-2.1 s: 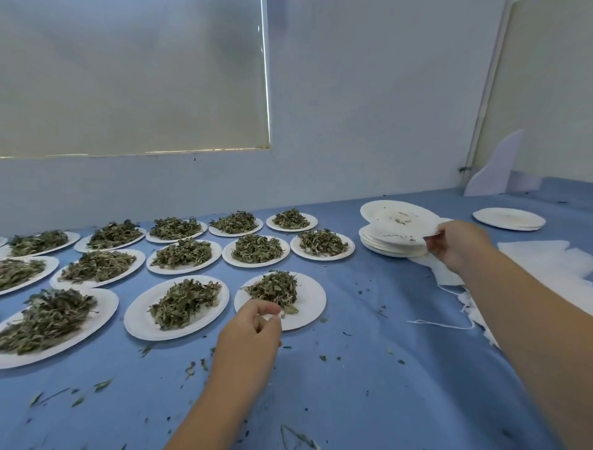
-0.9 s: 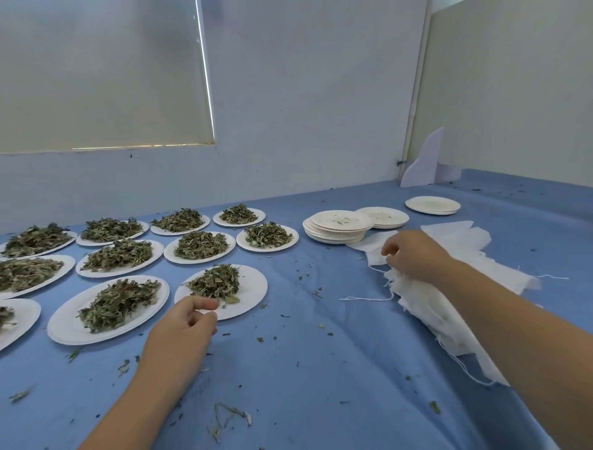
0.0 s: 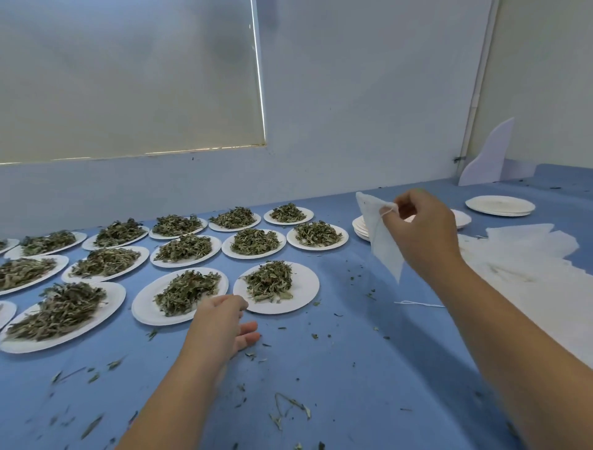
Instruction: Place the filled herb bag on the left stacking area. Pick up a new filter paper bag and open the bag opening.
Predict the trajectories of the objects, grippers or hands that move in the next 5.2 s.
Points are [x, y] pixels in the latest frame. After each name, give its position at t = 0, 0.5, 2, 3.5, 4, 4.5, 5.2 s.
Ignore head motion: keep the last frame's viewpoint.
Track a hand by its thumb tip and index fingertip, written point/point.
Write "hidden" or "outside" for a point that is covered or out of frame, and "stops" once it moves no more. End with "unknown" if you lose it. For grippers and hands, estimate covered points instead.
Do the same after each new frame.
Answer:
white filter paper bag: [384, 234] [354, 256] [354, 254] [198, 213] [140, 289] [187, 313] [191, 310]
white paper plate for herbs: [276, 288] [276, 288] [283, 280] [258, 414] stops
pile of dried herbs: [270, 280] [270, 280] [278, 271] [258, 387] stops
left hand: [245, 302]/[241, 299] [251, 308]/[251, 315] [258, 298]/[255, 296] [162, 252]/[190, 270] [126, 291]/[144, 284] [183, 310]/[183, 321] [204, 306]/[187, 332]
right hand: [387, 206]/[392, 210] [359, 257]/[365, 266] [358, 253]/[362, 261] [210, 218]/[206, 215] [168, 298]/[157, 278] [197, 302]/[185, 307] [203, 289]/[190, 272]

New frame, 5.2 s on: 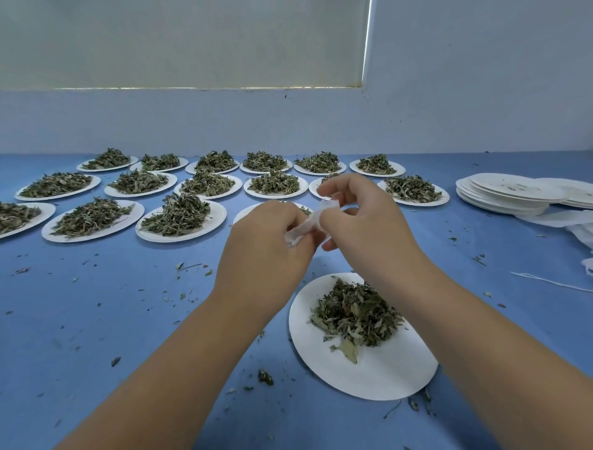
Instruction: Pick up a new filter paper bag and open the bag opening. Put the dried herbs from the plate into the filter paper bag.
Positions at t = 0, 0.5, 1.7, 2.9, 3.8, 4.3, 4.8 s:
white filter paper bag: [310, 225] [322, 227] [323, 270] [334, 271] [336, 281] [334, 268] [332, 267]
left hand: [323, 225]/[310, 244] [307, 219]/[306, 223] [312, 250]/[317, 257] [336, 267]/[340, 275] [333, 258]/[340, 268] [320, 250]/[326, 262] [322, 251]/[327, 261]
right hand: [323, 209]/[313, 189] [325, 225]/[318, 201] [337, 319]/[332, 297] [342, 279]/[346, 264] [338, 265]/[322, 272] [358, 243]/[358, 228] [330, 279]/[330, 260]

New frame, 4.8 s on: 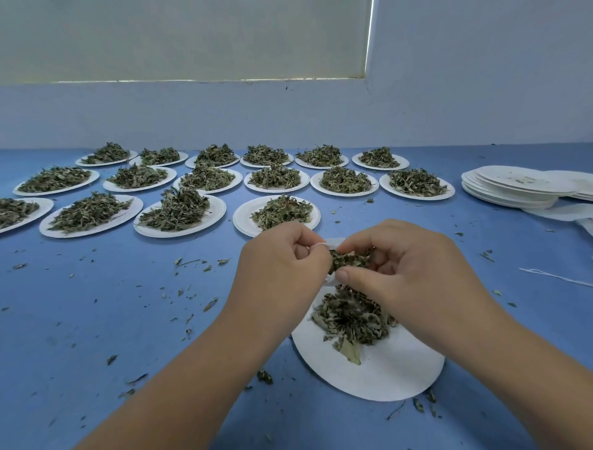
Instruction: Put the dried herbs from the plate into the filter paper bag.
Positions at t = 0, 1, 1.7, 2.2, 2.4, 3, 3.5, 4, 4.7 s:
white filter paper bag: [334, 263] [336, 263] [339, 272] [321, 249] [322, 252] [317, 250] [332, 264] [338, 272] [342, 282]
pile of dried herbs: [353, 307] [353, 306] [349, 316] [361, 309] [361, 311] [352, 309] [367, 298] [358, 302] [359, 310]
left hand: [323, 246]/[328, 257] [331, 242]/[339, 252] [332, 247]/[342, 258] [302, 228]/[313, 237] [303, 230]/[313, 241] [296, 230]/[307, 241] [313, 245]/[323, 257] [333, 258]/[343, 270] [337, 254]/[345, 267]
right hand: [331, 275]/[331, 255] [339, 267]/[330, 249] [372, 289]/[347, 308] [369, 339]/[350, 256] [356, 344]/[341, 269] [366, 306]/[357, 298] [378, 276]/[362, 268] [340, 280]/[327, 266] [343, 272]/[339, 270]

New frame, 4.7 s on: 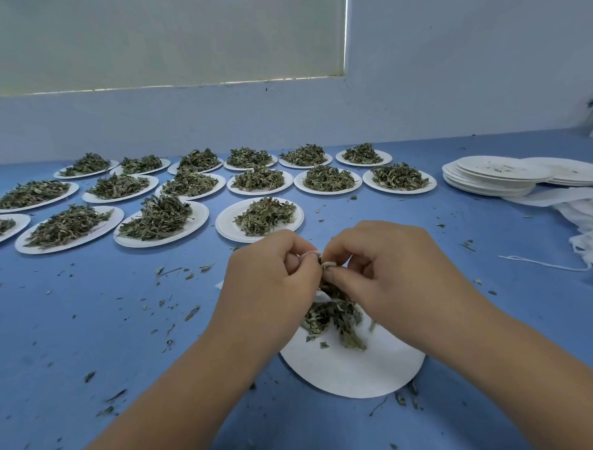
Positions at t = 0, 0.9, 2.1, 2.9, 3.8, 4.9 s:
white filter paper bag: [320, 281] [306, 262] [292, 260] [286, 253] [311, 270] [323, 278]
pile of dried herbs: [335, 308] [329, 311] [329, 311] [327, 307] [354, 287] [337, 292]
left hand: [314, 254]/[322, 266] [288, 235]/[300, 245] [276, 222]/[287, 231] [267, 223]/[277, 233] [295, 244]/[303, 255] [314, 253]/[322, 263]
right hand: [320, 271]/[316, 269] [326, 258]/[332, 218] [327, 239]/[324, 234] [306, 308]/[304, 302] [329, 268]/[320, 265] [319, 276]/[321, 259]

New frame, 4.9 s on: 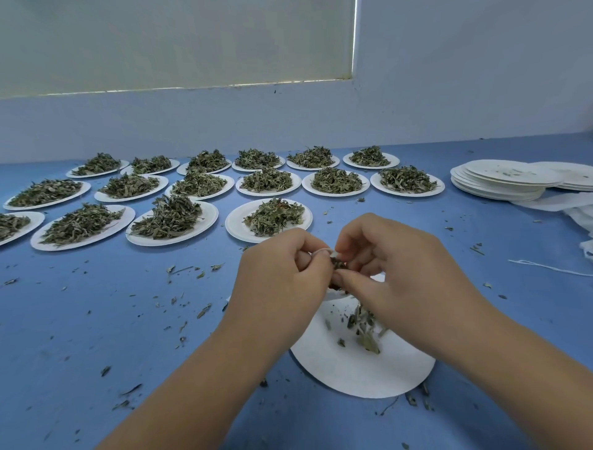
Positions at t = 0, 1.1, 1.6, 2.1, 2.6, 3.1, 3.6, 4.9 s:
white filter paper bag: [335, 278] [328, 276] [327, 269] [307, 253] [310, 255] [317, 259] [340, 282] [331, 270]
pile of dried herbs: [350, 292] [335, 283] [325, 279] [304, 263] [306, 264] [314, 266] [339, 285] [324, 271]
left hand: [326, 254]/[334, 264] [325, 243]/[333, 253] [313, 234]/[324, 242] [286, 217]/[299, 228] [288, 223]/[303, 232] [297, 228]/[310, 237] [330, 248]/[336, 258] [317, 238]/[328, 246]
right hand: [331, 276]/[333, 260] [335, 270]/[320, 272] [324, 291]/[311, 281] [348, 357]/[331, 300] [354, 320]/[336, 324] [367, 303]/[351, 305] [345, 275]/[328, 271] [345, 261]/[326, 251]

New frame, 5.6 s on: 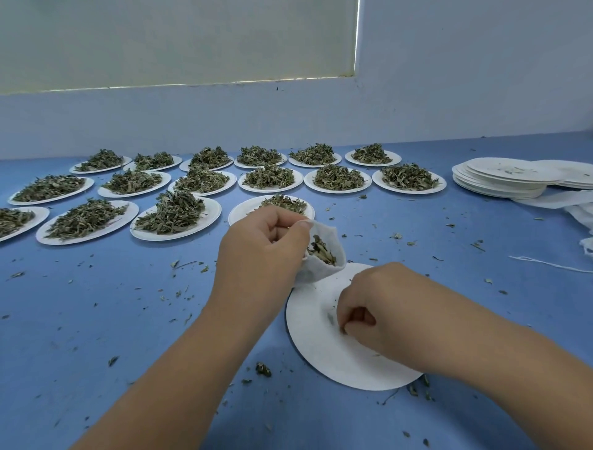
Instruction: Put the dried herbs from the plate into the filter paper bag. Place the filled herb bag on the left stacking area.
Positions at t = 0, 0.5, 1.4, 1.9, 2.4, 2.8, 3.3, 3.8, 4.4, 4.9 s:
white filter paper bag: [319, 253] [341, 267] [355, 269] [344, 260] [238, 236] outside outside outside hidden hidden
pile of dried herbs: [320, 252] [339, 268] [352, 279] [338, 261] [238, 232] outside outside outside hidden hidden
left hand: [305, 220]/[315, 227] [328, 236]/[338, 246] [348, 239]/[361, 248] [333, 231]/[346, 238] [189, 213]/[213, 212] outside outside outside [169, 273]/[171, 278] [280, 257]/[282, 261]
right hand: [345, 311]/[334, 322] [345, 256]/[342, 254] [335, 271]/[330, 262] [336, 244]/[335, 247] [246, 210]/[226, 211] outside outside outside [187, 243]/[167, 251] [399, 286]/[445, 283]

